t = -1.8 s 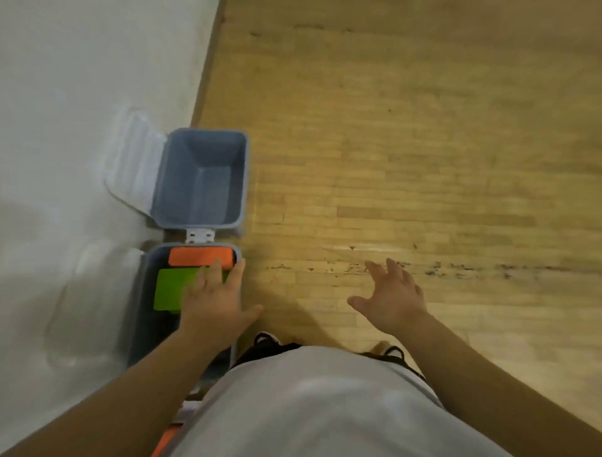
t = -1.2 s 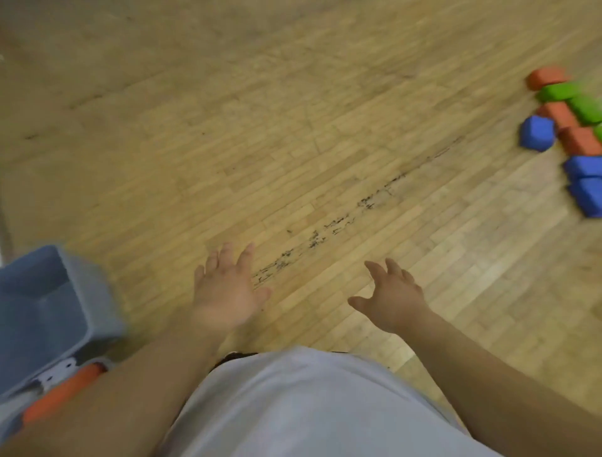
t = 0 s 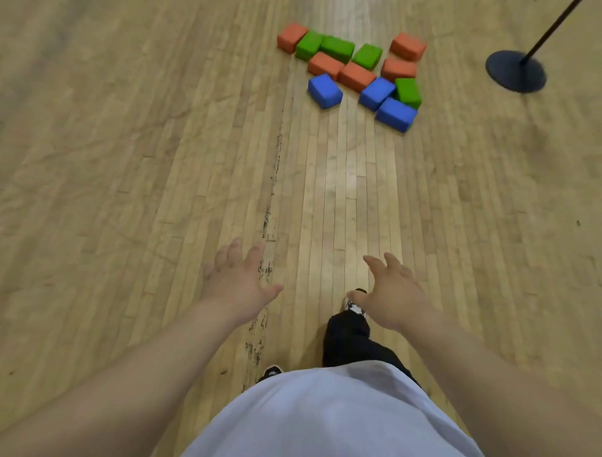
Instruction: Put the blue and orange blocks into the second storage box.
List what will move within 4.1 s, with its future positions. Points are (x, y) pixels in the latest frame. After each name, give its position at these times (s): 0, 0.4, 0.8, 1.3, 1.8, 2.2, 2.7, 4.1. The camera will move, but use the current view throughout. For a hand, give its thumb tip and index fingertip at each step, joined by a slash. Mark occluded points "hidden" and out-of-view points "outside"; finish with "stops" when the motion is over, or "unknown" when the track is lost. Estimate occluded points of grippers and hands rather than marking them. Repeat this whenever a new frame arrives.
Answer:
blue foam block: (325, 91) (325, 91) (325, 91) (325, 91) (325, 91) (325, 91) (325, 91) (308, 80)
left hand: (283, 279)/(258, 235) (331, 177)/(305, 146) (345, 104)/(325, 78) (324, 21)/(311, 3) outside outside (319, 0)/outside (310, 66)/(300, 63)
right hand: (349, 290)/(367, 254) (389, 185)/(400, 162) (398, 111)/(409, 95) (366, 24)/(380, 15) outside outside (344, 4)/(348, 2) (328, 65)/(330, 55)

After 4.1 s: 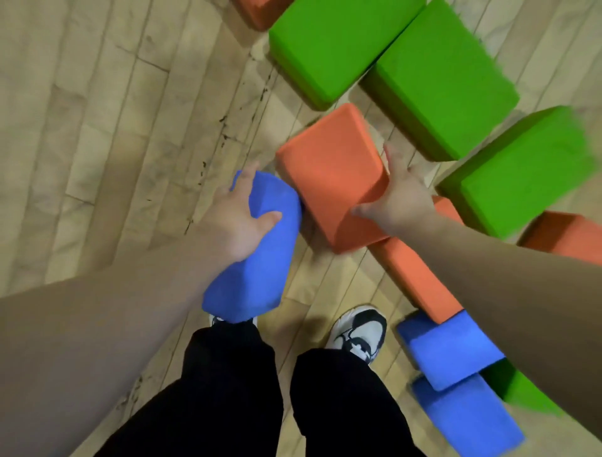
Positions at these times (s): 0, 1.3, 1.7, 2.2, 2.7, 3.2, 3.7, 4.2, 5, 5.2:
blue foam block: (256, 247) hidden hidden hidden hidden hidden hidden hidden outside outside
orange foam block: (336, 177) hidden hidden hidden hidden hidden hidden outside outside outside

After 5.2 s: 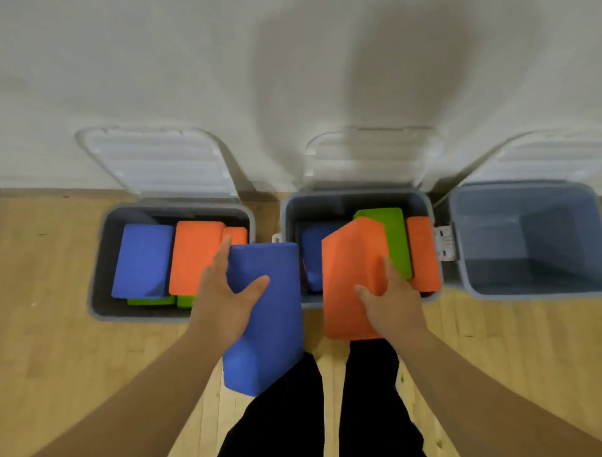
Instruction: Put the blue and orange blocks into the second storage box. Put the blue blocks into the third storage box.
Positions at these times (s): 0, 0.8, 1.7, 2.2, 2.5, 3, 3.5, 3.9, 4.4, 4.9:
blue foam block: (264, 315) (324, 255) (327, 243) stops
orange foam block: (356, 278) hidden (298, 234) (298, 234) hidden hidden hidden hidden hidden hidden
left hand: (264, 274)/(224, 232) (306, 232)/(289, 214) (351, 292)/(344, 248) outside/(462, 449) outside unknown
right hand: (356, 284)/(387, 256) (339, 261)/(347, 229) (403, 324)/(431, 303) outside outside unknown

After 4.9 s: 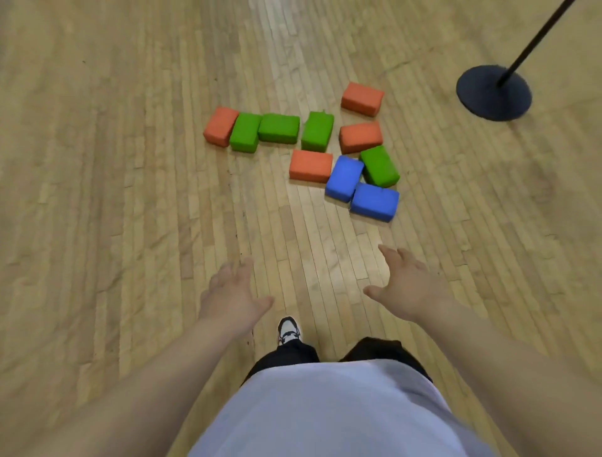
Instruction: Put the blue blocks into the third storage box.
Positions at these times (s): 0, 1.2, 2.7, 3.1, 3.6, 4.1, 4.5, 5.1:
blue foam block: (344, 178) (347, 175) (404, 182) (444, 177) (477, 299) outside outside outside
blue foam block: (374, 202) (370, 197) (436, 206) (439, 222) (423, 353) outside outside outside
left hand: (273, 291)/(247, 252) (355, 166)/(357, 149) (429, 150)/(432, 134) (481, 136)/(522, 134) (533, 270)/outside outside outside unknown
right hand: (363, 286)/(384, 241) (375, 186)/(381, 172) (447, 180)/(473, 184) (456, 187)/(496, 212) (446, 329)/(485, 411) outside outside unknown

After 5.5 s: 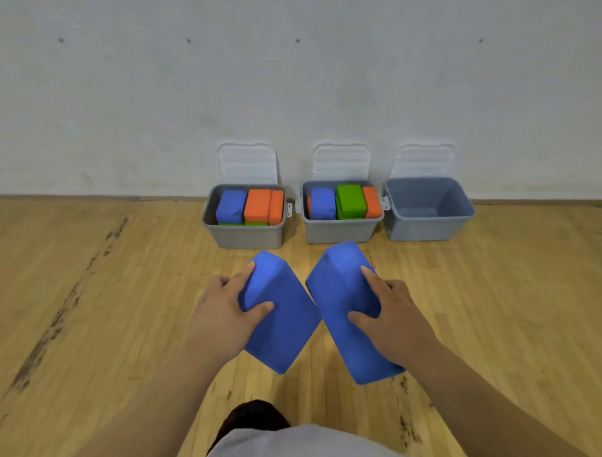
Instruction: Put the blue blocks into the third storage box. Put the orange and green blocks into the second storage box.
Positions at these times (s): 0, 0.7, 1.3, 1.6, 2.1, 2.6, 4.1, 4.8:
blue foam block: (280, 312) (308, 159) (356, 133) (386, 125) (415, 144) (404, 190) (418, 192) (418, 192)
blue foam block: (352, 311) (350, 173) (387, 132) (417, 129) (447, 149) (408, 193) (408, 193) hidden
left hand: (270, 298)/(248, 258) (307, 148)/(303, 130) (354, 123)/(347, 114) (387, 113)/(384, 106) (415, 135)/(406, 129) (402, 181)/(395, 177) (437, 157)/(435, 148) (472, 163)/(498, 158)
right hand: (353, 311)/(367, 265) (350, 172)/(367, 157) (388, 130)/(397, 122) (418, 127)/(432, 121) (447, 145)/(457, 143) (414, 192)/(420, 194) (458, 165)/(474, 169) (471, 198)/(499, 220)

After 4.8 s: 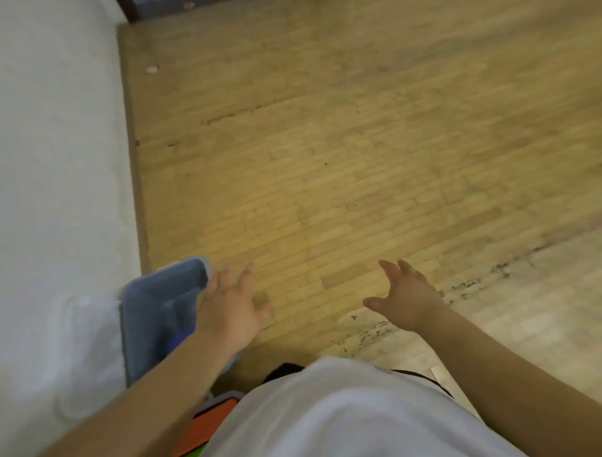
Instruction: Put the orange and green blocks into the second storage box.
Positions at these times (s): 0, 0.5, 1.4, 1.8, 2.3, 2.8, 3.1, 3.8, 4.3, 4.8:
left hand: (276, 298)/(251, 255) (517, 284)/(487, 237) outside outside outside outside outside outside outside outside
right hand: (363, 297)/(382, 257) (598, 317)/outside outside outside outside outside outside outside outside outside

